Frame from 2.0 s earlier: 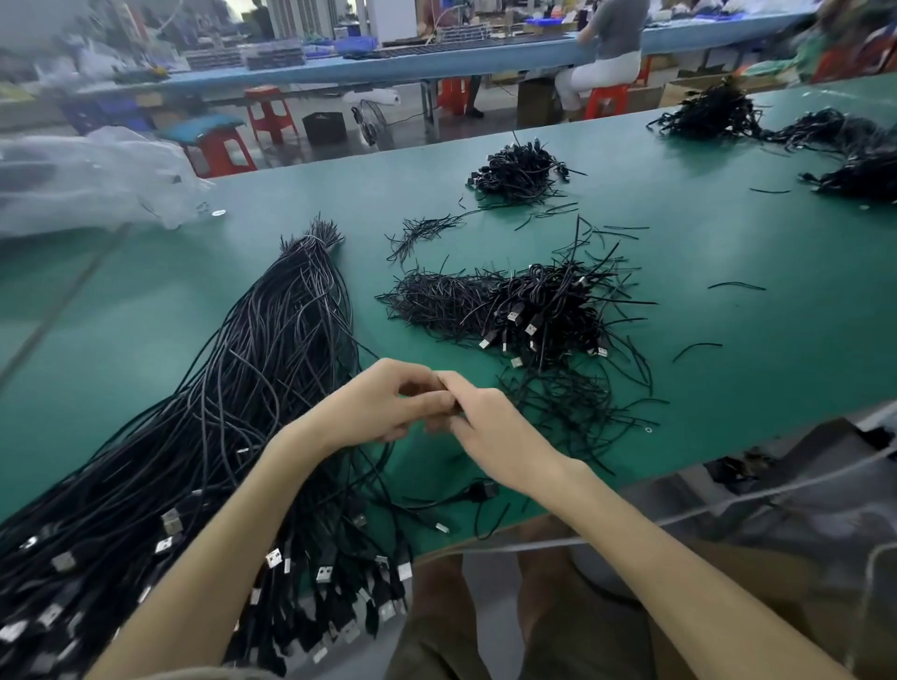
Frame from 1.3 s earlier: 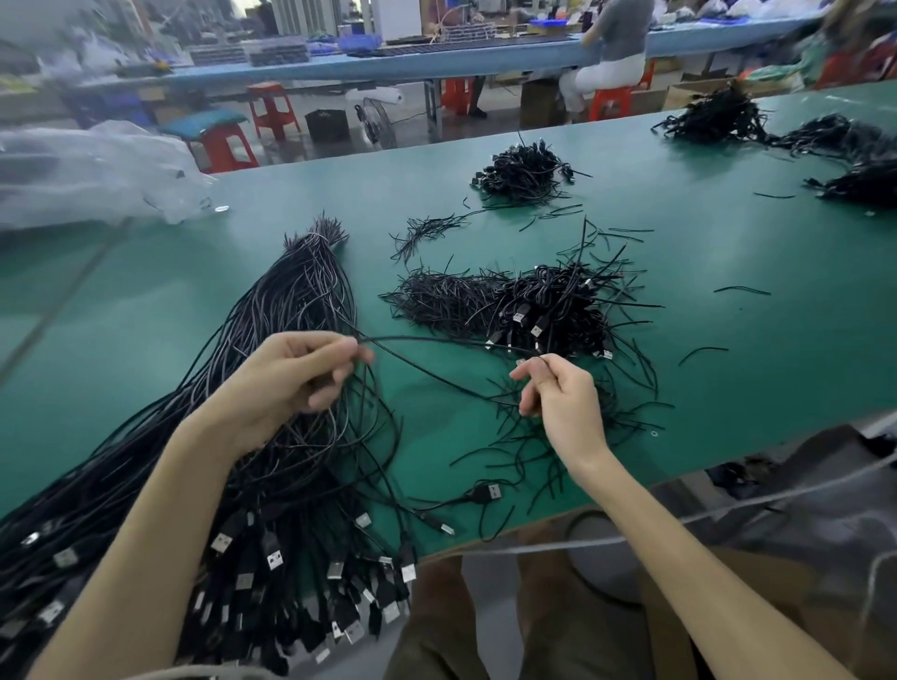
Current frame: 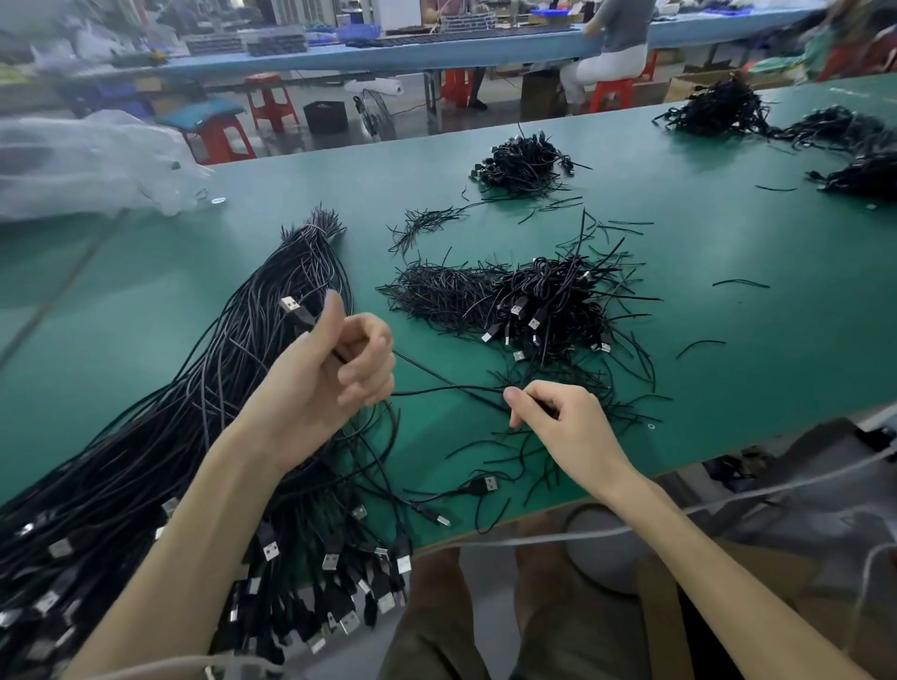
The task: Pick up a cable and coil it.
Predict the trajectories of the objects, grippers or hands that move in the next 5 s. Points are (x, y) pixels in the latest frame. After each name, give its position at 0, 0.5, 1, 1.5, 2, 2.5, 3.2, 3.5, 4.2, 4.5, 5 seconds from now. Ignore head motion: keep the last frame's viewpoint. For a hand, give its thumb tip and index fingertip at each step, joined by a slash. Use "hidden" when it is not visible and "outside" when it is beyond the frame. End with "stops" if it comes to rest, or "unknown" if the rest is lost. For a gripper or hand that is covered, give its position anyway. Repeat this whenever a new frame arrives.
black USB cable: (435, 390) (440, 401) (432, 359) (426, 409) (407, 377) (401, 418) (373, 379) (374, 385) (379, 379) (393, 384) (400, 384)
left hand: (348, 292)/(386, 350) (385, 323)/(389, 406) (421, 323)/(460, 314) (459, 416)/(433, 469) (428, 353)/(460, 385) (443, 414)/(417, 485) (387, 355)/(414, 343) (360, 324)/(398, 347) (411, 337)/(435, 389) (409, 387)/(436, 404) (422, 373)/(431, 406)
right hand: (508, 390)/(518, 430) (503, 392)/(514, 434) (456, 382)/(450, 427) (434, 390)/(460, 436) (435, 386)/(422, 422) (413, 417)/(438, 458) (404, 384)/(401, 426) (398, 394)/(396, 438) (396, 418)/(404, 373) (393, 431)/(404, 369) (408, 429)/(399, 379)

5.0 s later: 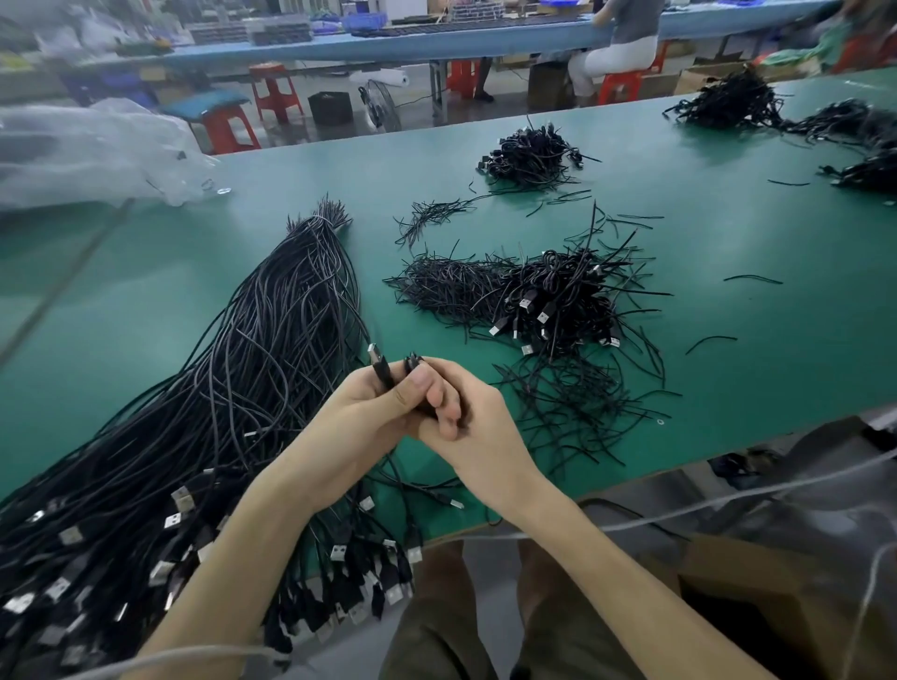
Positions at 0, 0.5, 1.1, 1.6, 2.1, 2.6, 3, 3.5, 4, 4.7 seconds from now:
black USB cable: (409, 376) (434, 388) (421, 391) (416, 408) (427, 411) (433, 411) (406, 335) (435, 350) (462, 356) (470, 365)
black twist tie: hidden hidden hidden hidden hidden hidden hidden hidden (460, 399) (443, 353)
left hand: (433, 365)/(442, 398) (429, 393)/(443, 397) (420, 397)/(412, 408) (427, 418)/(410, 395) (423, 387)/(390, 425) (429, 396)/(410, 440) (393, 346)/(387, 375) (421, 356)/(426, 390) (443, 361)/(448, 401) (461, 365)/(473, 386)
right hand: (417, 421)/(408, 371) (421, 414)/(421, 365) (406, 416)/(417, 383) (436, 415)/(419, 400) (444, 426)/(423, 384) (470, 414)/(441, 412) (488, 377)/(507, 330) (524, 381)/(522, 382) (440, 362)/(476, 356) (441, 356)/(450, 338)

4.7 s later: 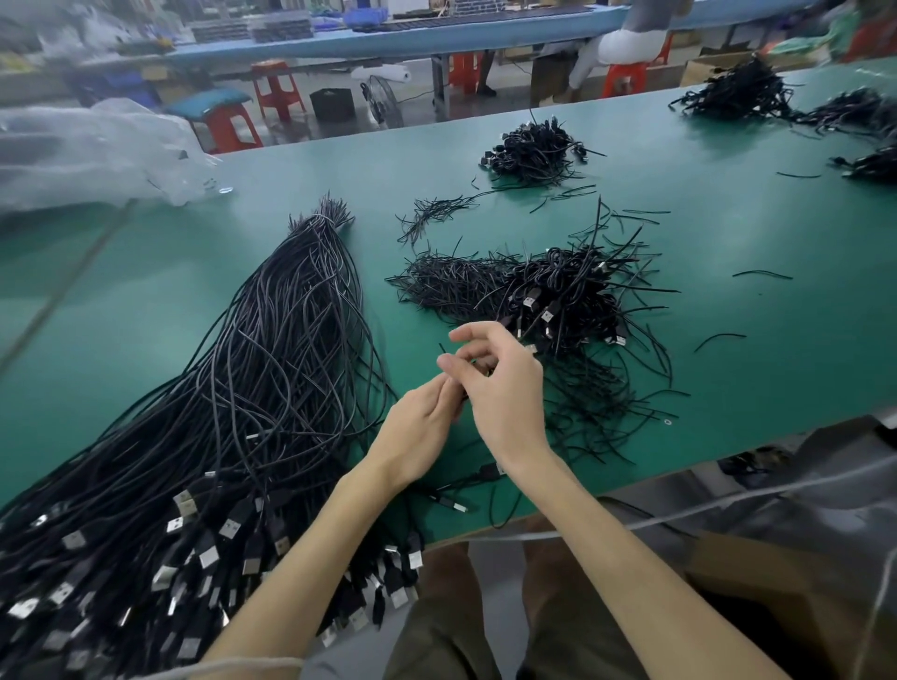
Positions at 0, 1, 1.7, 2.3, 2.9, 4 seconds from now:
black USB cable: (474, 366) (446, 358) (455, 369) (446, 370) (422, 361) (442, 343)
black twist tie: (446, 353) (422, 357) (434, 367) (435, 378) (417, 371) (437, 356)
left hand: (464, 366)/(477, 386) (431, 364)/(421, 393) (439, 370)/(432, 402) (432, 369)/(428, 400) (413, 364)/(407, 394) (434, 329)/(433, 370)
right hand: (443, 357)/(452, 339) (463, 371)/(464, 363) (442, 381)/(423, 344) (426, 397)/(443, 370) (427, 381)/(428, 388) (454, 357)/(450, 365)

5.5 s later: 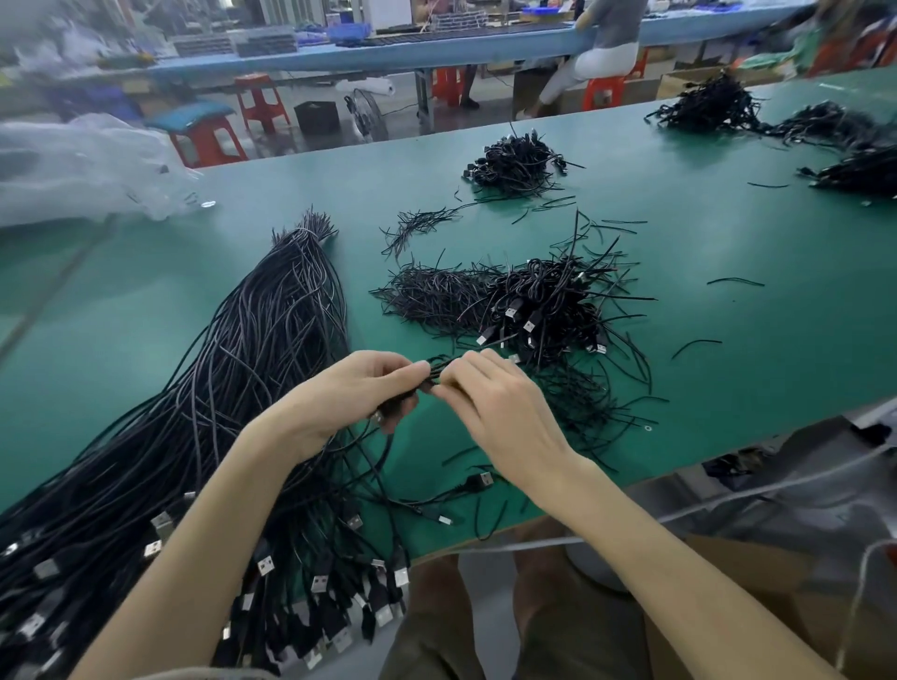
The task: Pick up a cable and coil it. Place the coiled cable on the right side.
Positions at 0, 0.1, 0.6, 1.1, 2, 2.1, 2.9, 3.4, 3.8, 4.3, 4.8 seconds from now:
black USB cable: (429, 373) (431, 365) (517, 290) (541, 294) hidden hidden hidden hidden hidden hidden hidden
black USB cable: hidden hidden hidden hidden (431, 391) (428, 379) (415, 409) (426, 396) (379, 380) (389, 378) (372, 368)
left hand: (429, 365)/(428, 397) (419, 364)/(426, 383) (366, 403)/(325, 396) (366, 388)/(346, 405) (285, 427)/(250, 464) (291, 412)/(269, 436) (352, 301)/(380, 332) (417, 406)/(432, 418) (365, 339)/(416, 348) (388, 388)/(402, 376) (352, 339)/(390, 325)
right hand: (438, 388)/(452, 387) (441, 397)/(460, 361) (530, 291)/(531, 290) (547, 327)/(574, 284) (463, 397)/(461, 410) (463, 386)/(455, 407) (443, 424)/(456, 466) (443, 374)/(457, 423) (389, 415)/(406, 463) (415, 375)/(423, 427) (417, 378)/(424, 430)

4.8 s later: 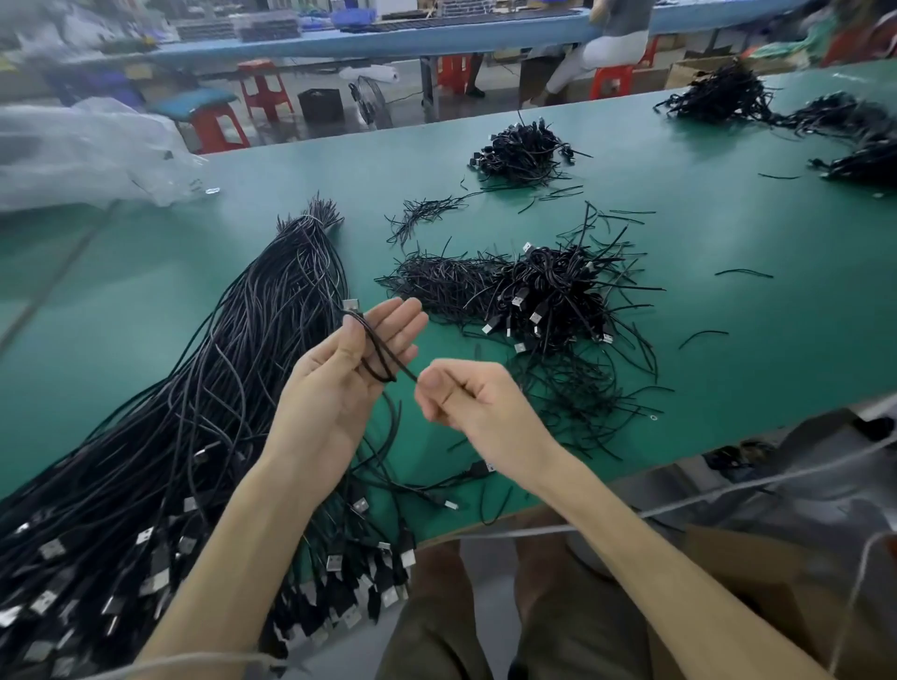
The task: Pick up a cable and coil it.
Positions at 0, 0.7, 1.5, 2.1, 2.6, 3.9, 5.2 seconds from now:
black USB cable: (380, 352) (410, 353) (423, 360) (409, 348) (385, 333) (371, 360) (447, 379)
left hand: (360, 323)/(397, 311) (407, 348)/(434, 369) (379, 345)/(397, 378) (280, 308)/(277, 329) (376, 345)/(401, 338) (354, 328)/(397, 326) (457, 390)/(459, 392)
right hand: (425, 362)/(432, 415) (438, 329)/(431, 390) (470, 324)/(458, 385) (530, 296)/(516, 330) (455, 294)/(447, 347) (391, 380)/(391, 418) (456, 411)/(444, 404)

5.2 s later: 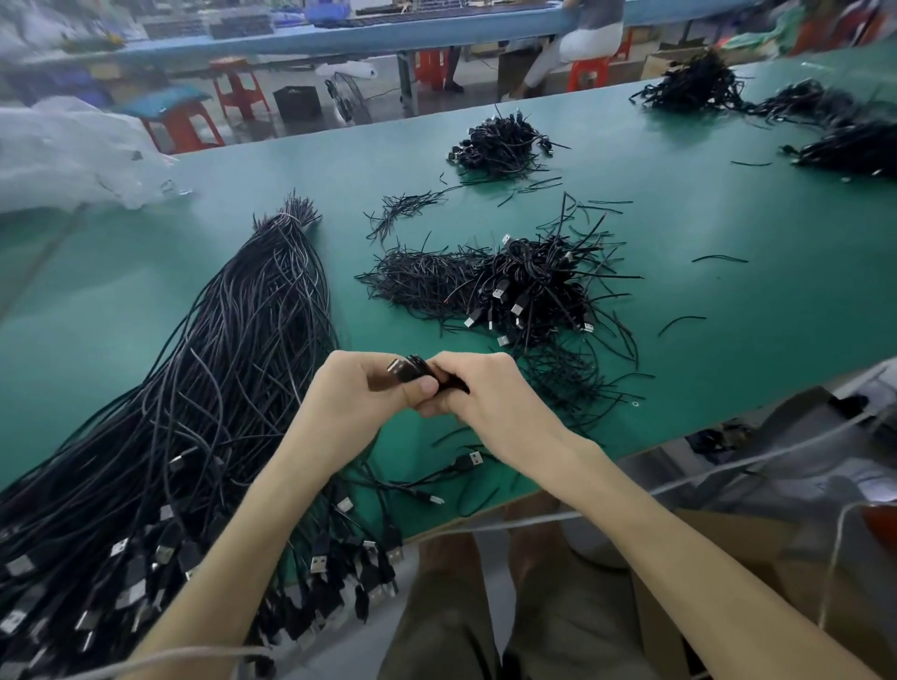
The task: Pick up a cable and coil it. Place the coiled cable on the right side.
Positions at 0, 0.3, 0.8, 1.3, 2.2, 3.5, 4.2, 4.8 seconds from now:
black USB cable: (428, 373) (437, 375) (429, 401) (473, 390) (426, 330) stops
left hand: (437, 383)/(439, 385) (437, 379)/(435, 388) (437, 394)/(419, 419) (464, 383)/(464, 412) (421, 335)/(429, 366) stops
right hand: (439, 405)/(426, 398) (447, 392)/(436, 393) (469, 416)/(437, 409) (491, 380)/(481, 380) (535, 381)/(546, 381) (512, 335)/(513, 335) (498, 373)/(508, 363) (499, 363)/(510, 364)

